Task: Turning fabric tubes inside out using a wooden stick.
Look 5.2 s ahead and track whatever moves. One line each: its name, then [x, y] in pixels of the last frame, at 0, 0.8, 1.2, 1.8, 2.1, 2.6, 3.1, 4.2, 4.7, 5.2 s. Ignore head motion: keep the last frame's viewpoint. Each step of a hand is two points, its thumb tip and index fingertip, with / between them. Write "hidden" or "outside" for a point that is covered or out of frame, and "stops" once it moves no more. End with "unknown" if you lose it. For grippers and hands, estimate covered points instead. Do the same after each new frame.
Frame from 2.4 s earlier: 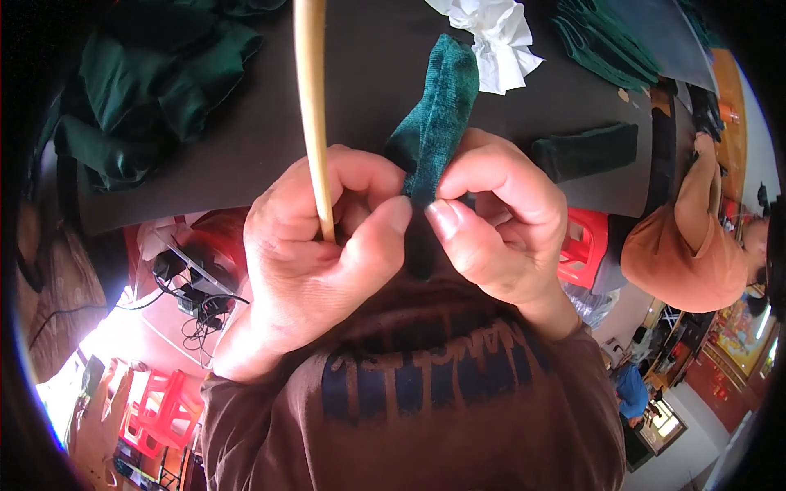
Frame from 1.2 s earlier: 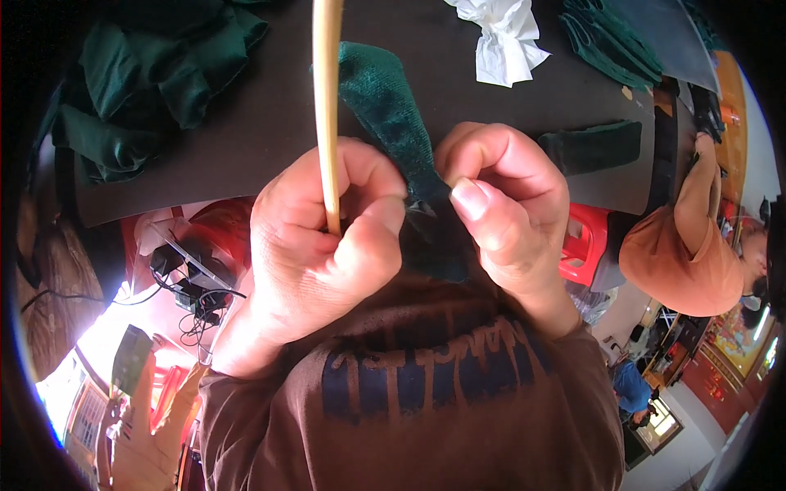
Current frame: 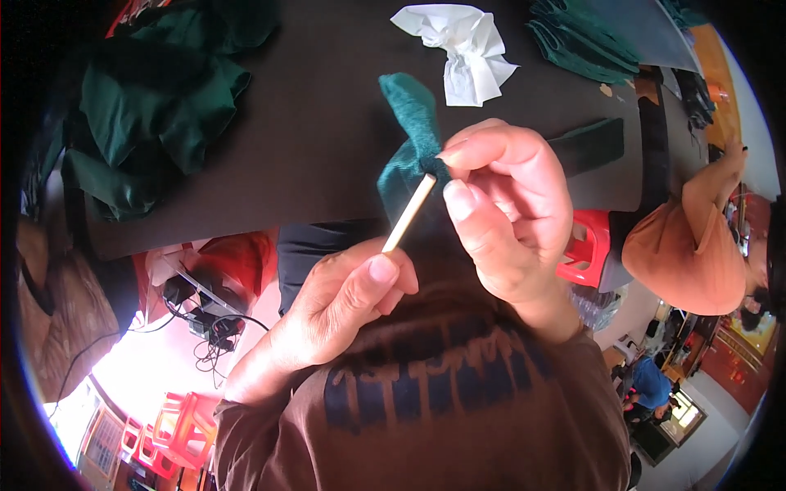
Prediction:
wooden stick: [409, 214] [408, 210] [393, 246] [390, 280] [398, 290] [390, 286] [377, 287] [363, 280] [369, 289] [377, 295]
green velvet fabric tube: [411, 141] [417, 126] [424, 149] [433, 213] [441, 232] [442, 227] [424, 246] [416, 251] stops
left hand: [382, 260]/[403, 295] [391, 243]/[410, 273] [395, 278]/[411, 264] [386, 295]/[407, 307] [394, 309]/[420, 327] [383, 301]/[403, 317] [382, 298]/[393, 290] [370, 292]/[384, 285] [373, 301]/[388, 303] [376, 304]/[398, 314]
right hand: [457, 195]/[456, 155] [450, 203]/[436, 185] [430, 236]/[428, 219] [486, 235]/[493, 135] [482, 247]/[423, 172] [467, 244]/[442, 219] [430, 284]/[436, 263] [483, 271]/[427, 214] [460, 266]/[459, 246] [441, 270]/[438, 261]

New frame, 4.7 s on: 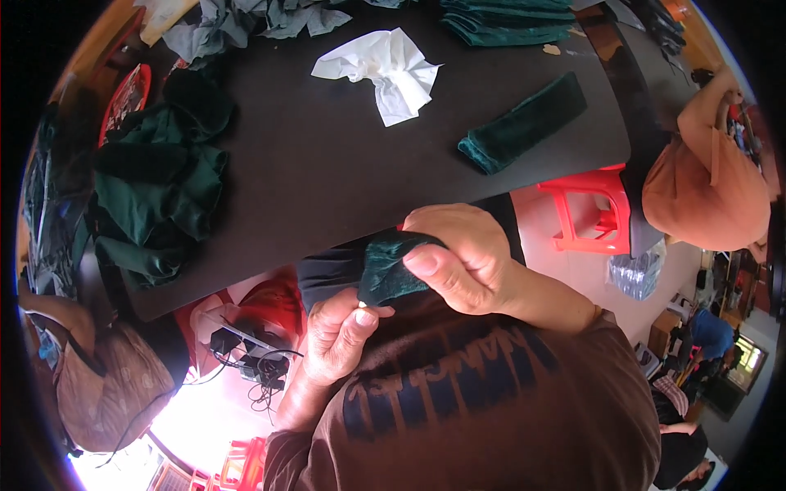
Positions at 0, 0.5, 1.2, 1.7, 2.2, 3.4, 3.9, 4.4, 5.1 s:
wooden stick: [362, 304] [370, 308] [381, 313] [385, 312] hidden hidden hidden hidden hidden
green velvet fabric tube: [388, 266] [386, 264] [394, 271] [403, 274] [401, 261] [400, 267] [398, 265] [402, 260] [387, 260]
left hand: [364, 313]/[385, 314] [366, 315]/[393, 321] [381, 321]/[403, 326] [381, 322]/[405, 331] [383, 321]/[404, 323] [381, 325]/[406, 324] [374, 325]/[402, 324] [382, 320]/[406, 323] [374, 312]/[401, 320]
right hand: [407, 267]/[409, 249] [399, 274]/[398, 267] [401, 276]/[378, 245] [423, 266]/[378, 240] [397, 278]/[371, 257] [403, 283]/[373, 265] [393, 285]/[367, 273] [393, 276]/[370, 269] [396, 262]/[378, 228]

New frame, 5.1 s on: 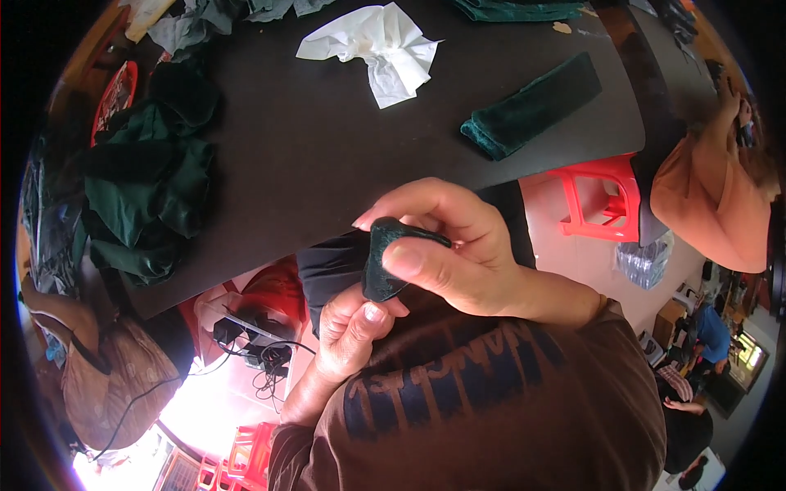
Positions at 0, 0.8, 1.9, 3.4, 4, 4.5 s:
wooden stick: hidden [392, 286] [381, 290] [381, 282] [375, 267] [375, 267]
green velvet fabric tube: [382, 255] [411, 250] [395, 233] [431, 209] [431, 212] [418, 213]
left hand: [370, 309]/[399, 315] [390, 301]/[407, 309] [380, 304]/[401, 290] [375, 303]/[405, 282] [377, 287]/[389, 274] [376, 287]/[396, 268]
right hand: [388, 261]/[367, 223] [417, 214]/[406, 191] [384, 264]/[370, 211] [473, 236]/[394, 185] [552, 175]/[451, 117] [462, 198]/[441, 166]

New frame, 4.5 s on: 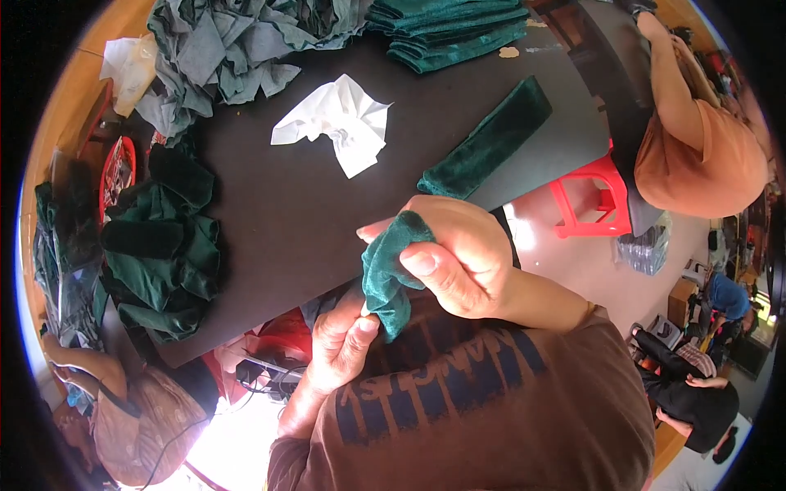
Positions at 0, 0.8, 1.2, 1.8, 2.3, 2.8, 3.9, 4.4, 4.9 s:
wooden stick: [365, 309] [366, 300] [368, 305] [352, 302] hidden hidden [274, 198] stops
green velvet fabric tube: [387, 268] [403, 262] [403, 273] [406, 256] [379, 263] [353, 266] [527, 215] [411, 196] [484, 208]
left hand: [367, 325]/[383, 308] [368, 313]/[372, 301] [371, 314]/[370, 305] [351, 313]/[360, 304] [351, 312]/[362, 299] [343, 312]/[351, 294] [263, 248]/[242, 219] [406, 281]/[417, 264] [396, 289]/[404, 270]
right hand: [402, 266]/[386, 244] [433, 250]/[413, 243] [426, 267]/[426, 261] [432, 246]/[417, 232] [404, 274]/[410, 259] [379, 285]/[388, 268] [551, 247]/[539, 246] [505, 240]/[504, 216] [547, 183]/[529, 176]

